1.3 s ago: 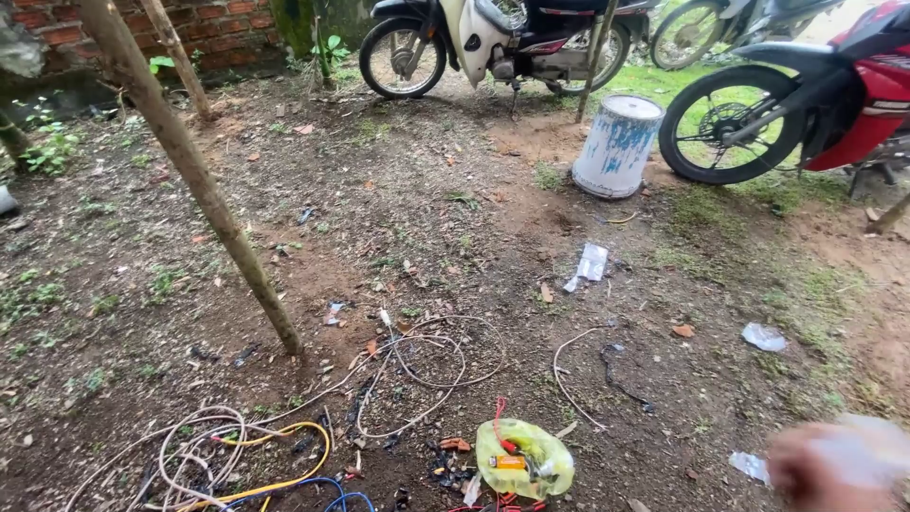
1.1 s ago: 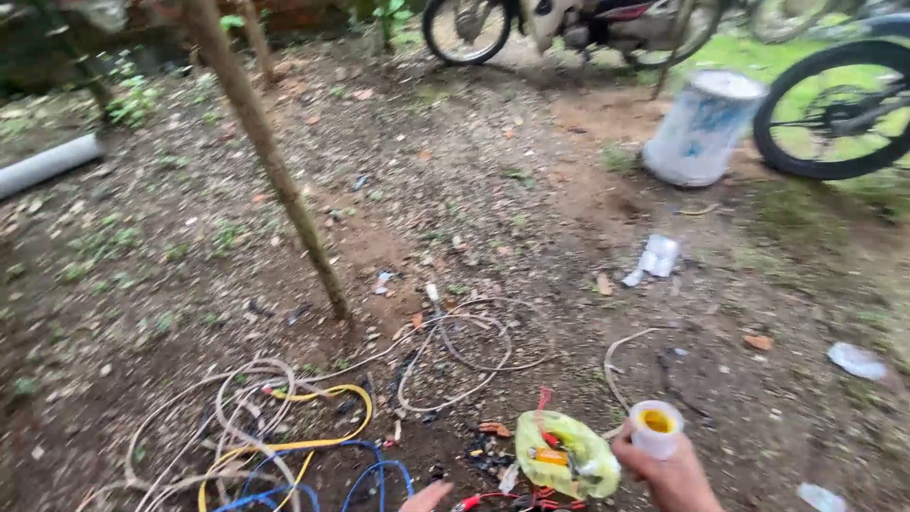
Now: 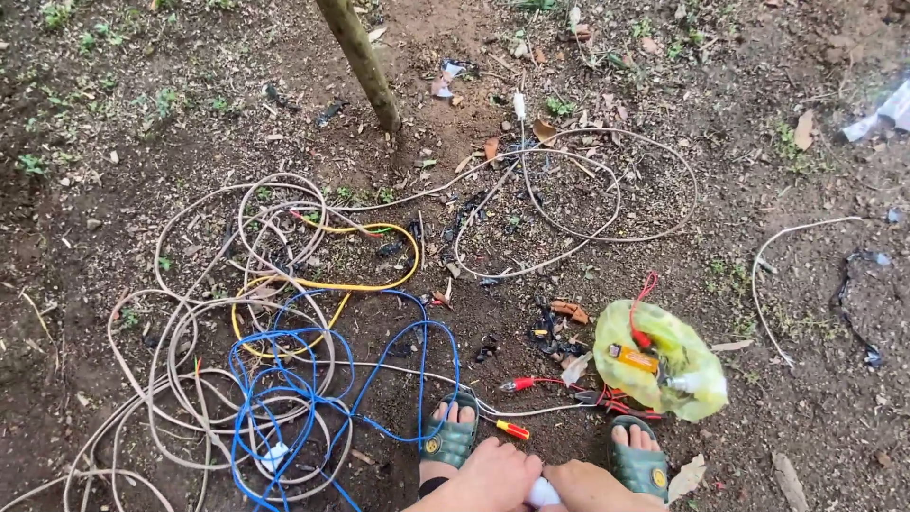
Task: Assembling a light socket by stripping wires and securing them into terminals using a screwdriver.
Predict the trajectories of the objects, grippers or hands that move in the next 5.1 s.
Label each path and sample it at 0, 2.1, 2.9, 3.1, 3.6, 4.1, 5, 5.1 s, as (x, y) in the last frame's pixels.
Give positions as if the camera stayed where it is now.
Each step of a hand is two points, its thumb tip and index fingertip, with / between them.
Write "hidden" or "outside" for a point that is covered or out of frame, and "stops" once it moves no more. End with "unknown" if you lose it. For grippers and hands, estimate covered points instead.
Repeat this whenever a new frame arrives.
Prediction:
white light socket body with brass thread: (540, 492) (560, 423) (577, 416) (572, 415) (588, 404) (651, 385) (612, 359) (610, 362)
white light socket cap: hidden (587, 428) (603, 424) (598, 423) (613, 411) (675, 394) (633, 366) (633, 367)
blue cable with white plug: (306, 398) (306, 398) (306, 398) (287, 412) (177, 496) (234, 463) outside outside
right hand: (537, 508)/(553, 494) (573, 464)/(579, 434) (584, 456)/(600, 428) (580, 456)/(593, 425) (597, 441)/(611, 414) (660, 420)/(660, 381) (617, 395)/(624, 356) (618, 397)/(624, 357)

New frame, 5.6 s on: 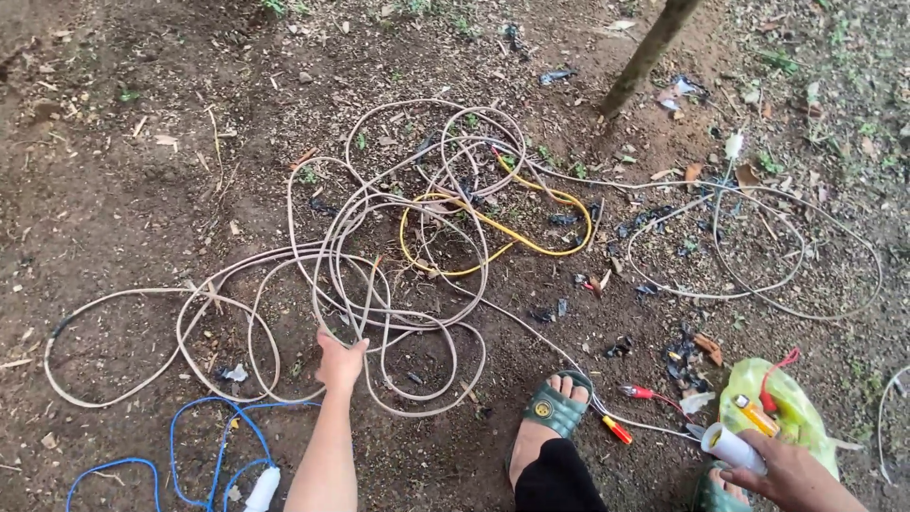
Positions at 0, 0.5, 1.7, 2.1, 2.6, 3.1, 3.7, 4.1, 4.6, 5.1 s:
white light socket body with brass thread: (719, 442) (743, 442) outside (874, 446) (838, 477) (802, 411) (756, 404) (719, 419) (756, 427) (742, 421)
white light socket cap: (746, 457) (773, 462) hidden (875, 483) (855, 510) (839, 429) (785, 423) (743, 438) (791, 434) (773, 436)
long beige cable with red and green wire ends: (363, 292) (461, 322) outside (565, 424) (590, 484) (619, 346) (603, 286) (618, 285) (617, 280) (623, 277)
left hand: (366, 339)/(320, 330) (445, 316)/(447, 320) outside outside outside/(909, 478) (874, 441)/(820, 398) (768, 377)/(758, 387) (740, 388)/(738, 421) (829, 434)/(788, 416) (783, 404)/(754, 410)
right hand: (721, 476)/(731, 443) (739, 482)/(747, 449) outside/(862, 472) (827, 492)/(828, 448) outside/(853, 453) (824, 415)/(803, 400) (737, 418)/(739, 398) (717, 443)/(736, 411) (759, 428)/(726, 436) (733, 434)/(725, 451)

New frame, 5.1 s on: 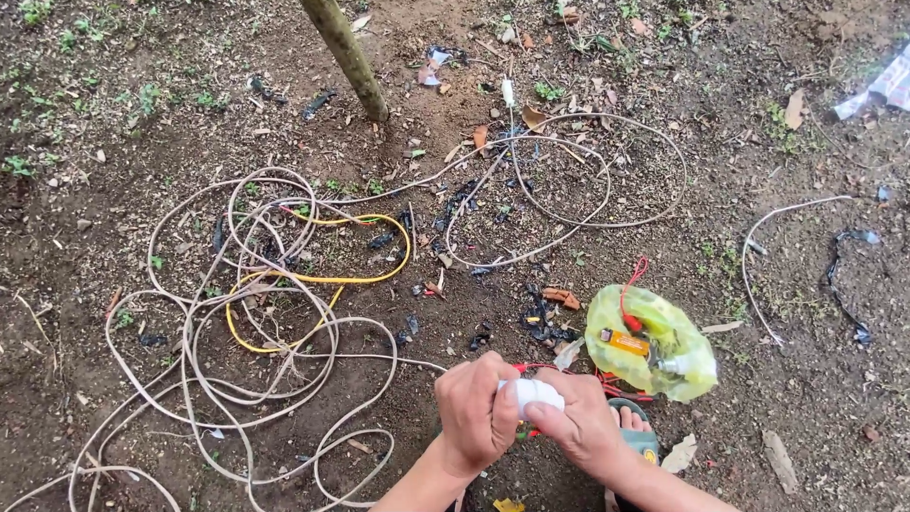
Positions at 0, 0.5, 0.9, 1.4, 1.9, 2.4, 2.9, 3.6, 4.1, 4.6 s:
white light socket body with brass thread: (518, 395) (512, 384) (504, 375) (494, 391) (462, 402) (456, 409) (554, 357) (456, 426) (518, 393) (531, 403)
white light socket cap: (547, 398) (541, 381) (514, 359) (492, 378) (457, 392) (453, 398) (568, 343) (451, 398) (532, 373) (559, 398)
long beige cable with red and green wire ends: (256, 363) (259, 359) (269, 353) (273, 349) (267, 352) (257, 356) (265, 354) (309, 335) (281, 351) (276, 353)
small red test lamp with wire lead: (514, 373) (514, 373) (514, 373) (514, 373) (514, 373) (578, 298) (676, 340) (696, 262) (711, 202) (711, 202)
left hand: (507, 383)/(512, 387) (518, 364)/(522, 373) (515, 396)/(523, 345) (505, 414)/(506, 364) (471, 424)/(468, 372) (467, 427)/(464, 377) (578, 368)/(571, 337) (471, 436)/(467, 368) (541, 404)/(536, 364) (556, 421)/(543, 361)
right hand: (524, 406)/(543, 416) (542, 402)/(523, 361) (542, 370)/(547, 306) (548, 301)/(563, 267) (541, 402)/(518, 388) (585, 325)/(575, 321) (683, 358)/(672, 354) (881, 234)/(876, 225) (554, 408)/(533, 348) (557, 425)/(548, 382)

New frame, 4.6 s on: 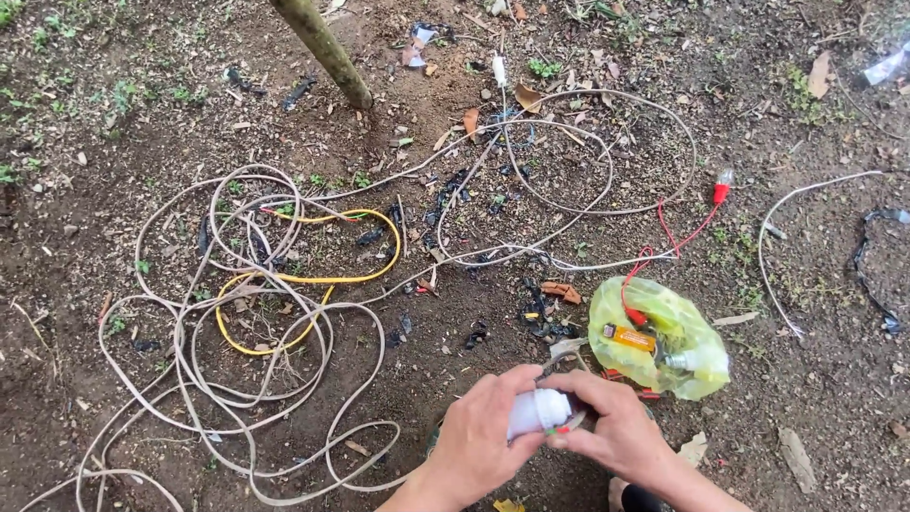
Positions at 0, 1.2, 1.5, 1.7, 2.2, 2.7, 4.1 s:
white light socket body with brass thread: (523, 414) (497, 382) (493, 384) (493, 380) (478, 371) (456, 357) (480, 348)
white light socket cap: (553, 408) (564, 394) (565, 393) (563, 392) (558, 401) (545, 408) (486, 391)
left hand: (549, 433)/(534, 369) (510, 392)/(499, 346) (484, 369)/(489, 359) (480, 366)/(490, 361) (486, 376)/(478, 347) (502, 379)/(496, 337) (484, 383)/(494, 373)
right hand: (550, 438)/(543, 388) (560, 414)/(554, 381) (561, 409)/(555, 378) (561, 410)/(554, 379) (551, 425)/(548, 387) (536, 432)/(534, 393) (552, 423)/(528, 405)

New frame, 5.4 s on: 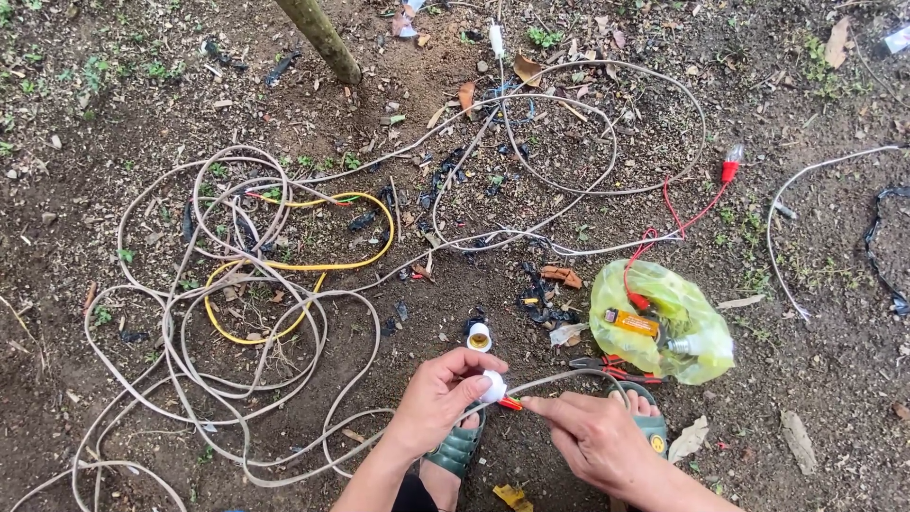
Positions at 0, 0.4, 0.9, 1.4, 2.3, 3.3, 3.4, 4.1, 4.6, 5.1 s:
white light socket cap: (491, 387) (494, 388) (492, 387) (494, 390) (526, 407) (547, 418) (548, 420) hidden hidden (606, 381)
left hand: (492, 381)/(503, 370) (496, 385)/(508, 371) (493, 381)/(504, 371) (497, 386)/(506, 376) (537, 420)/(525, 374) (536, 408)/(529, 409) (532, 403)/(523, 408) (530, 396)/(526, 404) (504, 377)/(502, 392) (513, 378)/(521, 392)
right hand: (550, 418)/(527, 398) (552, 420)/(528, 399) (551, 427)/(514, 398) (543, 418)/(524, 394) (537, 438)/(524, 371) (531, 438)/(532, 395) (535, 438)/(532, 403) (540, 426)/(533, 406) (559, 425)/(557, 408) (551, 408)/(541, 403)

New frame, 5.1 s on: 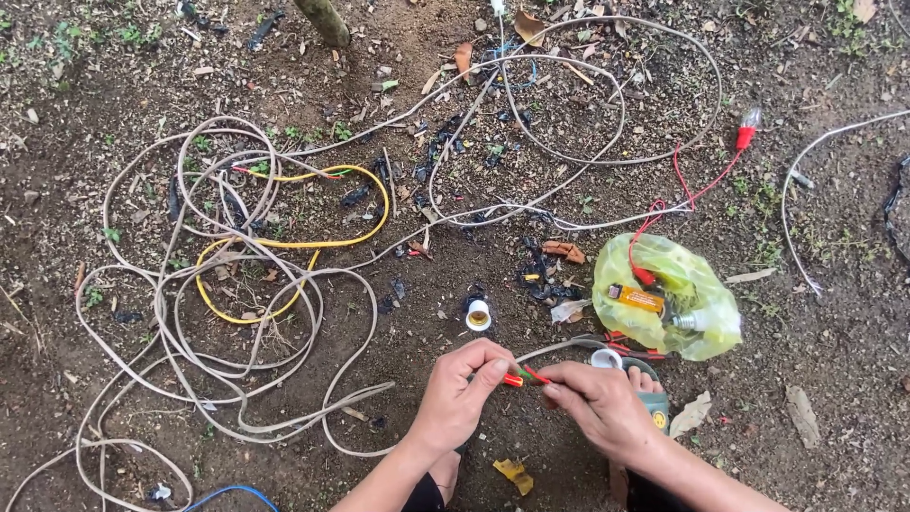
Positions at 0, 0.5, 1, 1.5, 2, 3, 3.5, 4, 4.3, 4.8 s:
white light socket body with brass thread: (478, 314) (478, 314) (478, 314) (478, 314) (478, 314) (478, 314) (478, 314) (478, 314) (488, 329) (505, 352)
long beige cable with red and green wire ends: (239, 338) (238, 338) (236, 339) (238, 338) (234, 341) (233, 335) (227, 332) (230, 327) (226, 325) (223, 333)
left hand: (508, 360)/(517, 373) (526, 381)/(522, 363) (524, 393)/(514, 404) (516, 396)/(507, 412) (476, 461)/(479, 445) unknown
right hand: (548, 388)/(538, 383) (551, 390)/(542, 393) (554, 399)/(545, 397) (551, 401)/(544, 396) (560, 393)/(555, 395) (565, 391)/(556, 385) (567, 391)/(559, 386) (568, 383)/(560, 383) (570, 378)/(566, 385) (566, 387)/(563, 377)

